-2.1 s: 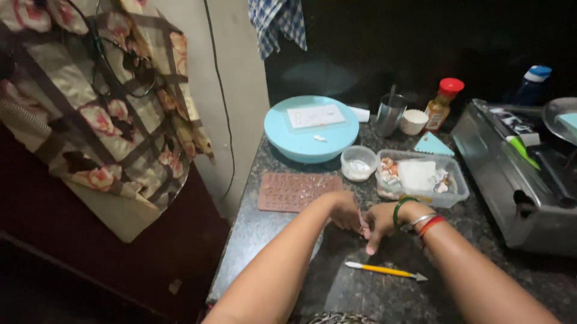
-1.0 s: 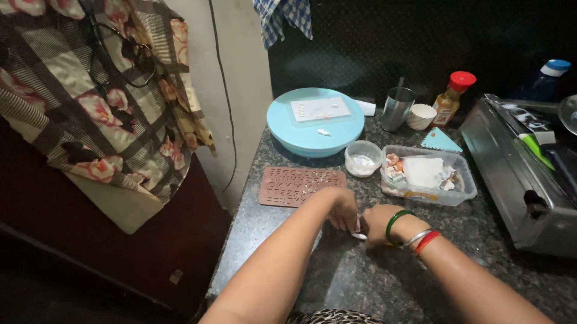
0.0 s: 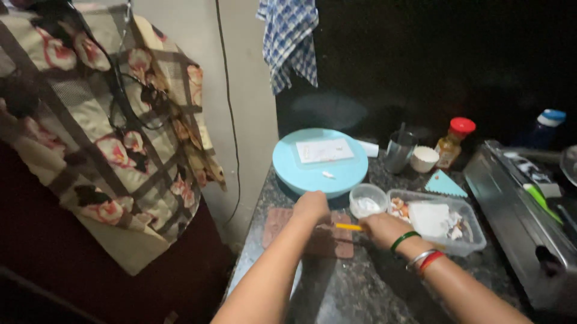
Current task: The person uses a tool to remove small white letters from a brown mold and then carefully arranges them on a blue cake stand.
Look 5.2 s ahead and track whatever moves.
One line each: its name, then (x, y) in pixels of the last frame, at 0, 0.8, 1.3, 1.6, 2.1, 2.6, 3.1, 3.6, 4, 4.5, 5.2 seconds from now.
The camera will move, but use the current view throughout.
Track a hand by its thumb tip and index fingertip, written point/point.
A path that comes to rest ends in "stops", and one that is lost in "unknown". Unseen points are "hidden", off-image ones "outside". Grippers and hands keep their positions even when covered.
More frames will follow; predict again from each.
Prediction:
yellow modelling tool with white tips: (357, 228) (351, 206) stops
small piece of white fondant: (328, 175) (328, 175) (323, 155) (343, 150) (358, 174) (359, 176) (361, 178) (364, 170) (361, 163) (363, 166) hidden
left hand: (329, 224)/(321, 212) (311, 147)/(313, 144) (319, 147)/(318, 152) (339, 143)/(344, 143) (350, 163)/(345, 168) (346, 173)/(343, 175) (358, 171)/(362, 175) (361, 164)/(361, 171) (360, 157)/(367, 166) (359, 153)/(359, 164) (358, 181)/(343, 183)
right hand: (369, 232)/(364, 230) (346, 152)/(344, 151) (325, 146)/(325, 144) (347, 140)/(344, 134) (361, 163)/(362, 161) (359, 187)/(359, 184) (364, 171)/(364, 172) (364, 165)/(361, 160) (365, 155)/(363, 152) (362, 159)/(362, 153) (371, 172)/(372, 174)

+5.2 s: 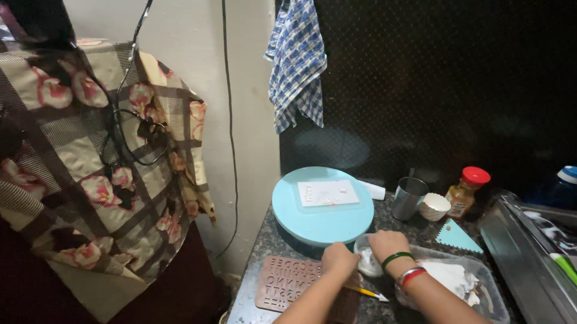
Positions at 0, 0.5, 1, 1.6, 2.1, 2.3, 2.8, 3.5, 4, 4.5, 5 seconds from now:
small piece of white fondant: hidden hidden (382, 243) (383, 226) (382, 215) (381, 213) (362, 227) (300, 281) (299, 291) (292, 305) (281, 309)
left hand: (361, 257)/(344, 255) (361, 257)/(348, 257) (370, 242)/(368, 241) (381, 229)/(381, 231) (379, 212)/(384, 213) (376, 210)/(381, 210) (357, 222)/(356, 227) (272, 275)/(274, 278) (279, 291)/(282, 290) (269, 293)/(273, 287) (276, 303)/(270, 299)
right hand: (376, 243)/(377, 245) (368, 253)/(369, 249) (384, 243)/(383, 242) (385, 232)/(382, 223) (388, 211)/(385, 206) (387, 211)/(383, 204) (363, 230)/(361, 221) (306, 277)/(300, 280) (303, 290)/(296, 288) (292, 310)/(290, 299) (286, 311)/(287, 304)

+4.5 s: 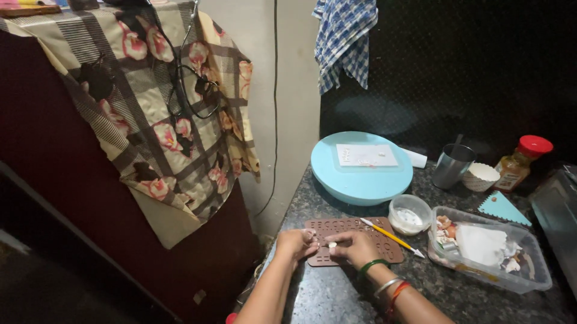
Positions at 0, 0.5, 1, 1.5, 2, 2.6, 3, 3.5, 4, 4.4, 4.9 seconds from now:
yellow modelling tool with white tips: (392, 237) (392, 237) (392, 237) (379, 232) (382, 267) (377, 263) (373, 239) (368, 247) (352, 242) (357, 245) (355, 240)
left hand: (310, 236)/(314, 232) (316, 245)/(310, 241) (323, 251)/(305, 235) (317, 244)/(306, 233) (318, 240)/(309, 232) (321, 243)/(310, 233) (320, 245)/(309, 233) (324, 246)/(308, 233) (317, 242)/(308, 231) (318, 251)/(306, 234) (313, 254)/(308, 244)
right hand: (332, 249)/(329, 241) (326, 249)/(327, 244) (336, 242)/(337, 231) (373, 227)/(377, 227) (353, 258)/(352, 241) (352, 268)/(359, 259) (354, 243)/(349, 233) (363, 237)/(379, 229) (348, 240)/(342, 233) (348, 249)/(337, 241) (343, 246)/(334, 242)

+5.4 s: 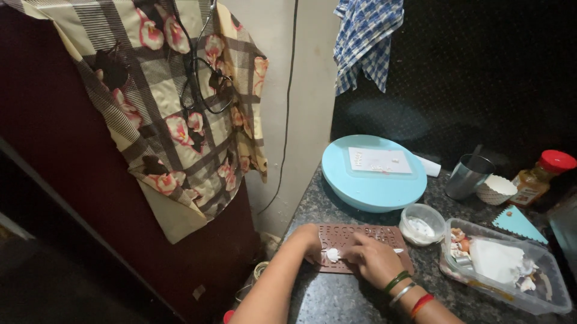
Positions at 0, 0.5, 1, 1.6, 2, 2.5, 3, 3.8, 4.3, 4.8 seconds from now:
left hand: (320, 262)/(315, 253) (328, 241)/(320, 248) (332, 245)/(316, 249) (330, 238)/(317, 247) (331, 238)/(317, 247) (332, 240)/(317, 249) (329, 249)/(318, 251) (335, 244)/(319, 252) (334, 244)/(318, 252) (329, 240)/(318, 252)

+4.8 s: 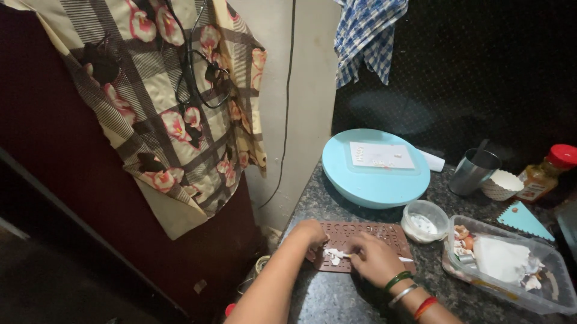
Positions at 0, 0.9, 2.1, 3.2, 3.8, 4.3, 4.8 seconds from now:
yellow modelling tool with white tips: (371, 257) (364, 252) (359, 258) (395, 225) (406, 219) (411, 219) (424, 198)
small piece of white fondant: (334, 257) (334, 257) (332, 253) (368, 213) (373, 210) (386, 211) (391, 202)
left hand: (329, 237)/(318, 249) (321, 243)/(316, 249) (316, 241)/(317, 249) (363, 212)/(369, 216) (368, 207)/(375, 211) (383, 211)/(387, 218) (381, 196)/(385, 199)
right hand: (356, 256)/(353, 248) (343, 249)/(347, 245) (338, 260)/(342, 253) (380, 220)/(370, 209) (381, 213)/(375, 205) (389, 215)/(387, 210) (392, 199)/(390, 193)

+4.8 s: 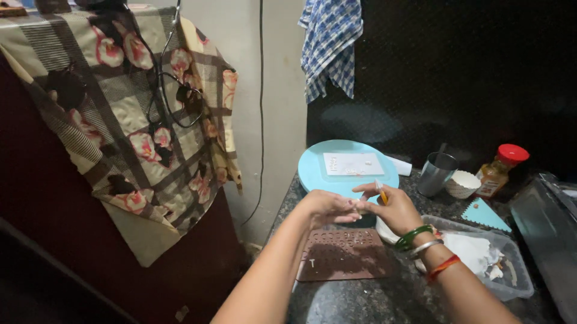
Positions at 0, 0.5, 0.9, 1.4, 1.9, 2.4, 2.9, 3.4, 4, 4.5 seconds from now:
yellow modelling tool with white tips: (386, 200) (382, 200) (350, 230) (333, 230) (346, 240) (349, 235) (346, 234) (343, 231) stops
small piece of white fondant: (359, 206) (357, 200) (329, 231) (312, 232) (318, 237) (320, 236) (315, 238) stops
left hand: (350, 201)/(354, 205) (352, 196)/(356, 199) (321, 224)/(318, 234) (303, 233)/(297, 237) (311, 232)/(302, 231) (313, 233)/(297, 226) (310, 233)/(300, 234) (316, 245)/(297, 236) (313, 247)/(297, 235) (310, 244)/(297, 233)
right hand: (358, 204)/(356, 198) (355, 201)/(354, 195) (330, 231)/(333, 227) (318, 229)/(320, 224) (332, 245)/(324, 233) (326, 236)/(332, 233) (320, 237)/(325, 232) (323, 234)/(324, 231) stops

